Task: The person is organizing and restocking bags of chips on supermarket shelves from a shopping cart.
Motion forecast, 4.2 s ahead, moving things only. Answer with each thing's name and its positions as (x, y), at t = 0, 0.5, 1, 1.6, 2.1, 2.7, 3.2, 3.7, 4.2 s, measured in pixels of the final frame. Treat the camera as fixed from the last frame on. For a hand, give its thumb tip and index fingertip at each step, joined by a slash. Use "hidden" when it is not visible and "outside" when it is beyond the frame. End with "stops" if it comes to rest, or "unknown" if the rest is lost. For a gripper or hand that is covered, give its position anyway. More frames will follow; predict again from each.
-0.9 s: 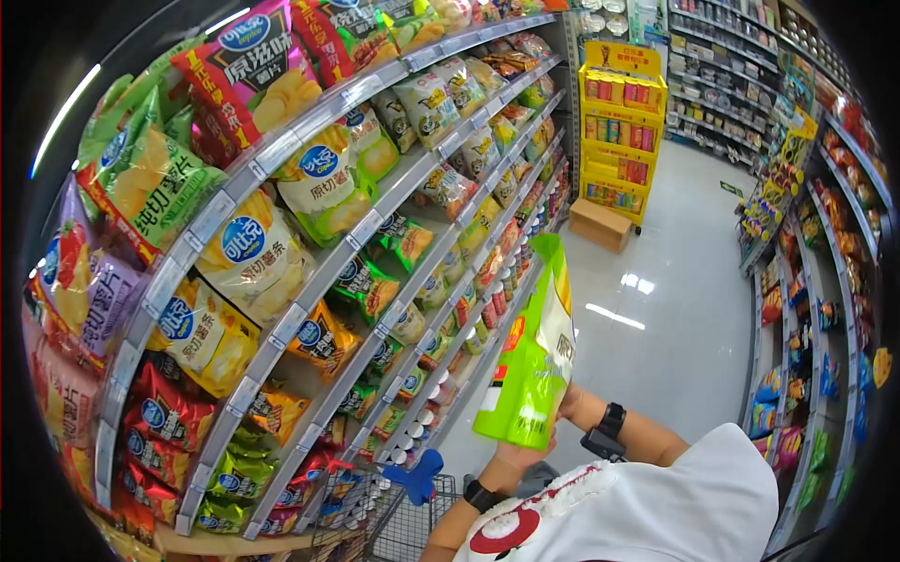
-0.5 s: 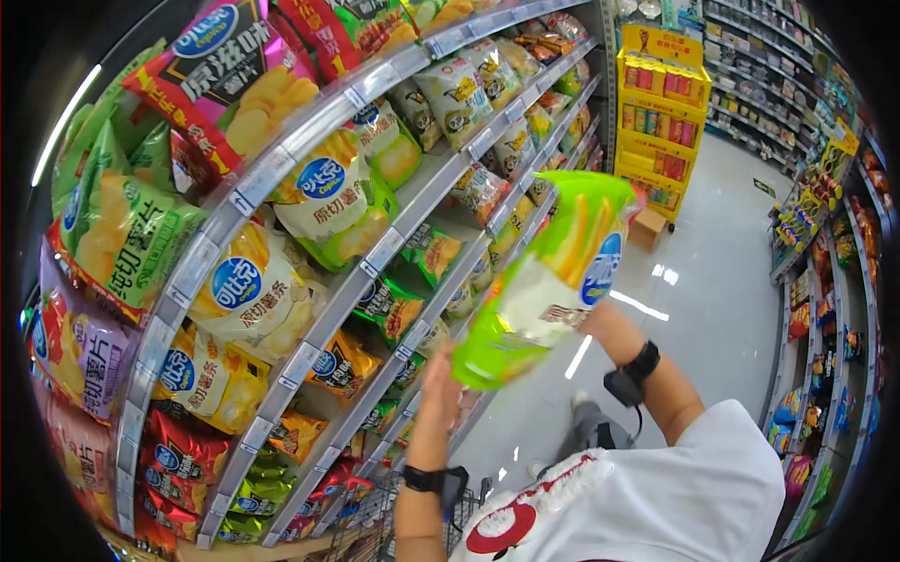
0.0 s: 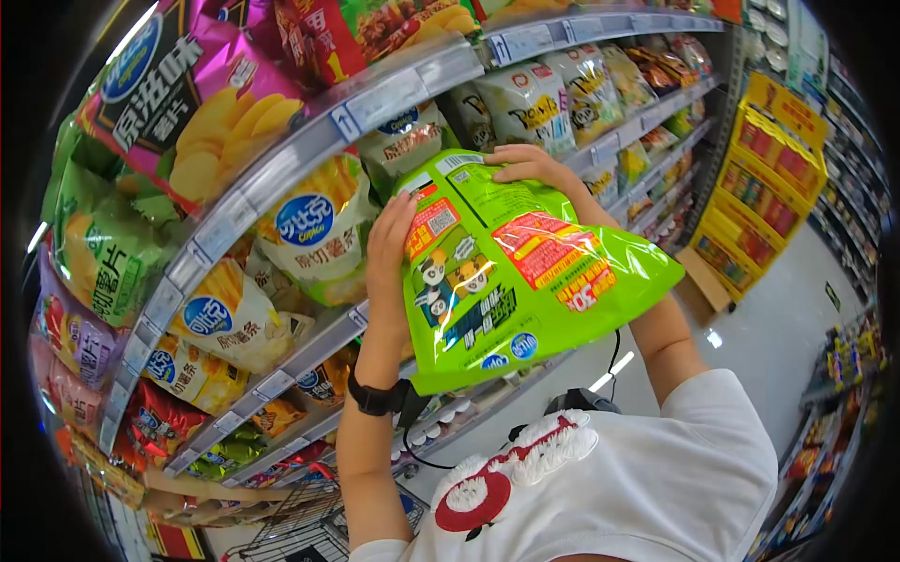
green Copico chip bag: (517, 274) (429, 158) (435, 137) (450, 140) (433, 155) (425, 156) (432, 152) (425, 162) (429, 154)
left hand: (427, 249)/(415, 205) (423, 197)/(405, 194) (429, 180)/(377, 168) (441, 151)/(424, 110) (442, 149)/(404, 116) (420, 139)/(378, 112) (453, 152)/(419, 118) unknown
right hand: (505, 193)/(490, 173) (483, 183)/(473, 156) (488, 157)/(505, 90) (482, 139)/(480, 88) (456, 142)/(450, 95) (443, 158)/(432, 97) (456, 142)/(458, 95) (455, 125)/(453, 120) (469, 125)/(467, 126)

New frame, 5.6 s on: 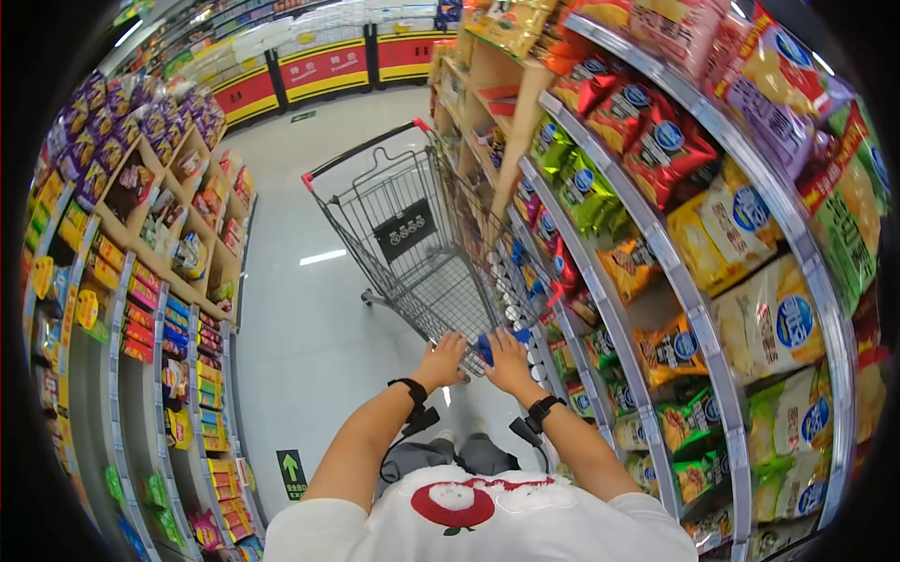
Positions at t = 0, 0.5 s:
left hand: (463, 376)/(467, 340) (457, 352)/(457, 323)
right hand: (489, 365)/(493, 337) (483, 367)/(484, 353)

